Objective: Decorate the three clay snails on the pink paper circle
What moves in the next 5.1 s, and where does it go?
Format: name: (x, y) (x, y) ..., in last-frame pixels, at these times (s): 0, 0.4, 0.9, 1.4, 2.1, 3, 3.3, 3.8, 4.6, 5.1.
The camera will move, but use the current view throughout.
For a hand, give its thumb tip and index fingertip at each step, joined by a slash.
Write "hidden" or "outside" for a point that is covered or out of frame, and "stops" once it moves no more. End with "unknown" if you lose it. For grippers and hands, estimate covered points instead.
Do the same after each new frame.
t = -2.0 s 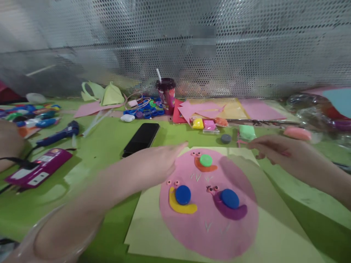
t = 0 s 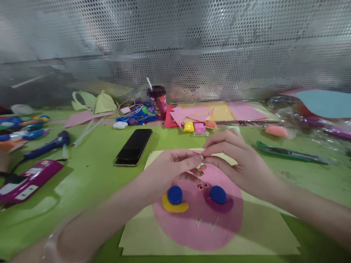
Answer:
left hand: (206, 157)/(209, 160) (206, 160)/(206, 168) (207, 163)/(205, 163) (205, 163)/(207, 167) (184, 151)/(184, 152) (177, 145)/(179, 145) (178, 144)/(177, 144) (184, 150)/(182, 154) stops
right hand: (209, 153)/(202, 158) (209, 160)/(206, 161) (211, 157)/(206, 162) (210, 160)/(207, 162) (224, 171)/(221, 173) (226, 171)/(216, 171) (226, 169)/(220, 175) (228, 166)/(221, 170) (222, 164)/(222, 167) (215, 159)/(212, 162)

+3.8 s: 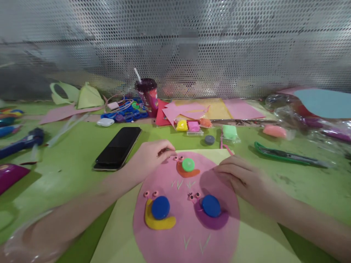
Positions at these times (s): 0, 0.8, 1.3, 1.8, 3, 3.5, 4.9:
thin pink sculpting tool: (230, 152) (230, 152) hidden hidden hidden (231, 152) (230, 161)
green utility knife: (288, 156) (288, 156) (288, 156) (288, 156) (288, 156) (288, 156) (281, 123)
right hand: (224, 171)/(216, 175) (217, 168)/(217, 172) (210, 162)/(207, 165) (210, 163)/(203, 160) (217, 163)/(219, 171) (236, 153)/(229, 151) (277, 125)/(275, 112)

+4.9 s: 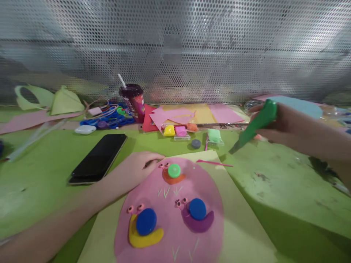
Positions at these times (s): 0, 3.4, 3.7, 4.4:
green utility knife: (254, 127) (215, 193) (216, 194) (234, 149)
left hand: (157, 160)/(165, 161) (157, 161)/(167, 160) (158, 160)/(167, 159) (160, 155)/(164, 145)
right hand: (251, 129)/(250, 117) (233, 220)/(210, 204) (229, 223)/(211, 206) (248, 153)/(239, 149)

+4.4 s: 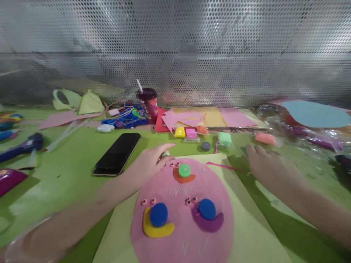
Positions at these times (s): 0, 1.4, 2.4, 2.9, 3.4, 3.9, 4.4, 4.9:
green utility knife: (245, 153) (254, 156) stops
small lump of light green clay: (165, 155) (194, 193) hidden hidden (200, 200) (199, 203) (199, 200) hidden
left hand: (172, 155)/(174, 146) (200, 196)/(202, 178) (199, 183)/(196, 188) (173, 155)/(172, 157) (207, 201)/(198, 196) (206, 211)/(195, 197) (211, 207)/(196, 195) (208, 205)/(196, 196)
right hand: (261, 158)/(251, 154) (204, 190)/(195, 195) (212, 189)/(204, 194) (208, 179)/(204, 184) (218, 203)/(208, 199) (216, 205)/(205, 205) (214, 202)/(207, 207) (211, 205)/(199, 201)

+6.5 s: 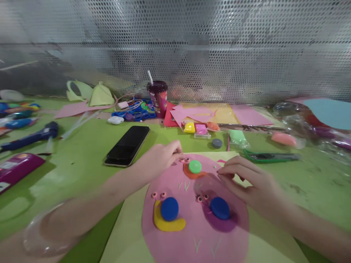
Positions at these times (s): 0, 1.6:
right hand: (223, 174)/(218, 176) (230, 193)/(225, 196)

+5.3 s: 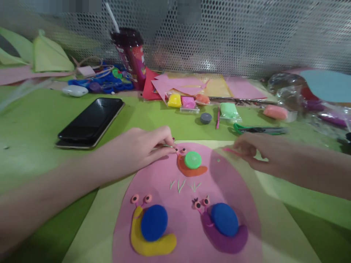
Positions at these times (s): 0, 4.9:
left hand: (176, 151)/(169, 150) (188, 209)/(189, 217)

